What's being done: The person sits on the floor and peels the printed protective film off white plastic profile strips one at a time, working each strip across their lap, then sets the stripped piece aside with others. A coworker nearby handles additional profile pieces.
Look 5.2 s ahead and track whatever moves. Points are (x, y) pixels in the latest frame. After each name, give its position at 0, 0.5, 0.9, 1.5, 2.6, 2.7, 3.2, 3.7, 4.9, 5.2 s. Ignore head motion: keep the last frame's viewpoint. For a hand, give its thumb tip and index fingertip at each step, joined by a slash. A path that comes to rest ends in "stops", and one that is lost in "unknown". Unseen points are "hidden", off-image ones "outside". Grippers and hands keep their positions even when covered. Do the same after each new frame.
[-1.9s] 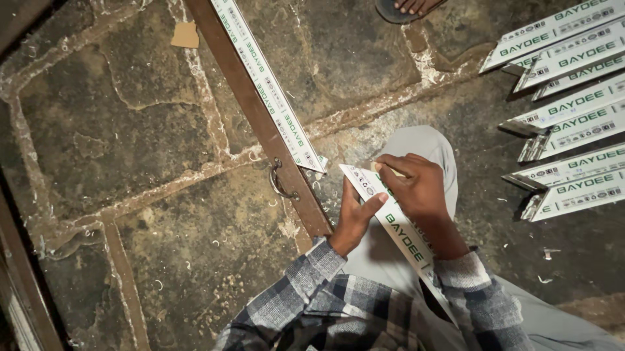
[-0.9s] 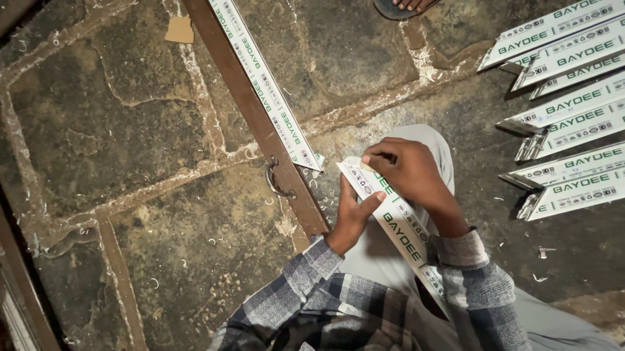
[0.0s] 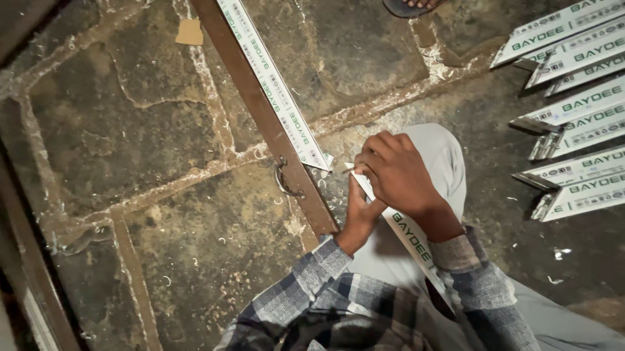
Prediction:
left hand: (391, 196)/(372, 164) (389, 197)/(372, 167) (390, 196)/(372, 167) (392, 196)/(373, 168) (393, 200)/(370, 167) (393, 198)/(371, 167) (391, 199)/(373, 166) (391, 200)/(374, 172) (363, 174)/(381, 164) (365, 173)/(384, 169)
right hand: (363, 171)/(362, 165) (366, 163)/(368, 154) (353, 185)/(351, 166) (355, 187)/(357, 167) (353, 191)/(362, 172) (355, 187)/(354, 165) (370, 177)/(363, 170) (384, 176)/(378, 172) (403, 177)/(400, 170) (402, 171)/(398, 165)

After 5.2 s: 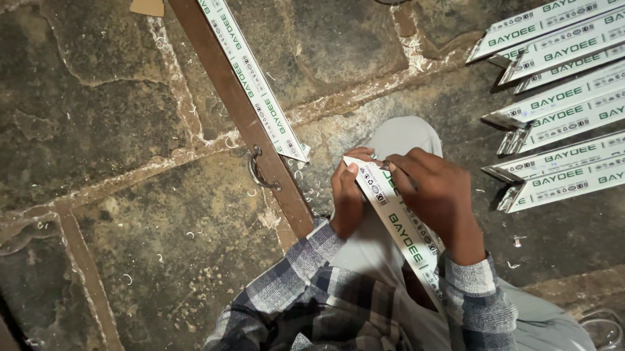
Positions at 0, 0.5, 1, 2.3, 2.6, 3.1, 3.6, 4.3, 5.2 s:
small metal blade: (385, 165) (382, 165) (381, 168) (386, 169) (383, 174) (377, 182) (380, 172) (388, 174) (383, 184)
right hand: (393, 166)/(390, 160) (392, 167)/(386, 161) (387, 169)/(386, 163) (387, 162)/(395, 160) (380, 186)/(385, 161) (378, 187)/(380, 174) (384, 173)/(387, 160) (389, 181)/(388, 169) (381, 192)/(390, 175)

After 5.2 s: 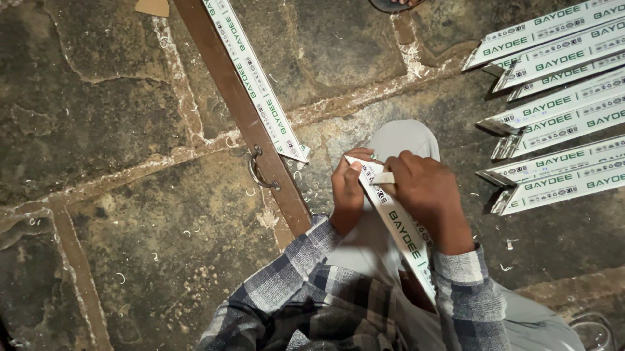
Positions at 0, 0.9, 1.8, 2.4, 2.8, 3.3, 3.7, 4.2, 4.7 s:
small metal blade: (384, 177) (405, 165) (385, 161) (386, 161) (387, 161) (388, 160) (390, 171) (391, 186) (390, 184)
right hand: (382, 186)/(391, 168) (401, 168)/(399, 151) (390, 162)/(391, 158) (385, 168)/(390, 158) (384, 168)/(390, 162) (381, 165)/(396, 163) (386, 164)/(396, 160) (386, 188)/(378, 167) (384, 190)/(381, 167)

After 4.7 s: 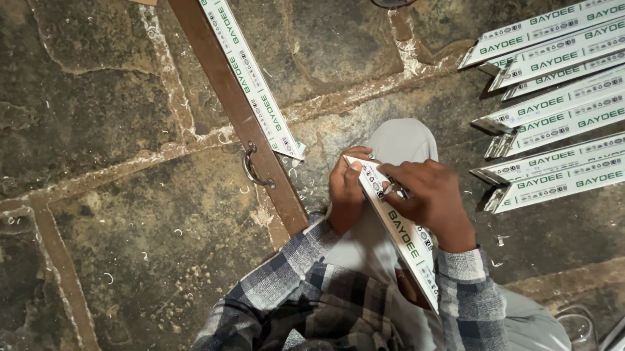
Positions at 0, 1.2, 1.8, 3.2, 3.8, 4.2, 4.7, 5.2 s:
white BAYDEE plastic profile strip: (406, 234) (409, 237) (417, 242) (416, 238) (415, 241) (418, 246) (413, 244) (409, 242)
small metal blade: (393, 188) (392, 181) hidden (381, 176) (378, 172) (425, 159) (381, 162) (376, 161)
right hand: (387, 194)/(385, 171) (386, 183)/(388, 167) (397, 180)/(393, 173) (388, 179)/(387, 164) (385, 180)/(389, 159) (414, 167)/(427, 148) (382, 167)/(386, 157) (375, 165)/(380, 158)

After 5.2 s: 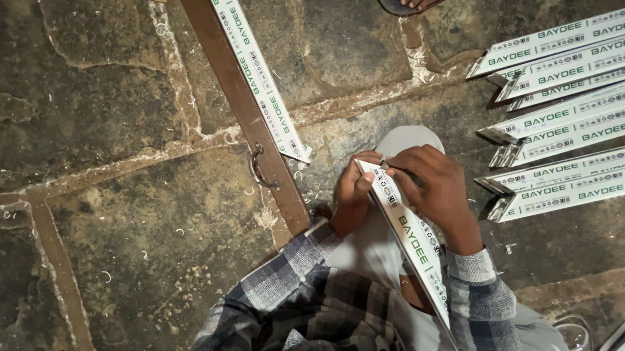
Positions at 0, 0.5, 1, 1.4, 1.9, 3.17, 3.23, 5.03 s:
white BAYDEE plastic profile strip: (417, 249) (417, 249) (419, 249) (417, 247) (417, 246) (431, 257) (431, 256) (462, 309)
small metal blade: (389, 167) (389, 169) (394, 175) (389, 180) (391, 177) (379, 164) (383, 157) hidden
left hand: (368, 175)/(377, 163) (368, 175)/(377, 160) (369, 176)/(376, 162) (369, 174)/(377, 160) (368, 175)/(377, 161) (370, 178)/(380, 160) (370, 177)/(379, 159) (420, 179)/(412, 143)
right hand: (387, 171)/(392, 164) (386, 171)/(389, 164) (384, 180)/(386, 163) (386, 184)/(382, 167) (384, 180)/(385, 167) (385, 166)/(388, 155) (391, 167)/(395, 150) outside

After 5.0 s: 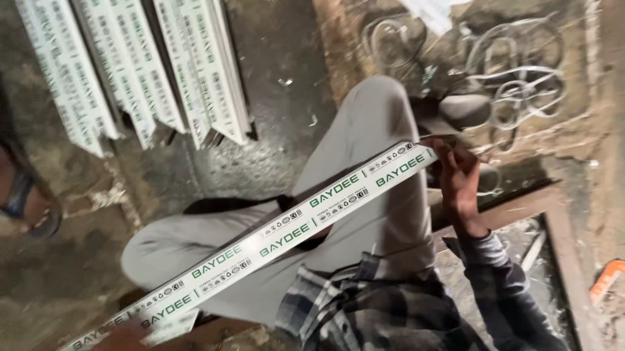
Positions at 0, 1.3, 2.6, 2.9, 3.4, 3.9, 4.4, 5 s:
white BAYDEE plastic profile strip: (262, 244) (264, 243) (289, 233) (299, 223) (298, 225) (296, 225) (287, 229) (283, 232)
small metal blade: hidden hidden (449, 154) (443, 157) (442, 156) (440, 152) (433, 151) (435, 152)
left hand: (137, 282)/(93, 304) (372, 187)/(376, 149) (376, 198)/(377, 154) (375, 199)/(377, 154) (375, 201)/(375, 156) (374, 200)/(374, 155) (372, 200)/(372, 155) (370, 200)/(369, 157)
right hand: (440, 144)/(427, 150) (421, 154)/(422, 141) (460, 170)/(457, 156) (453, 165)/(446, 163) (446, 160)/(443, 163) (444, 158)/(444, 156) (436, 152)/(442, 159) (446, 156)/(445, 150)

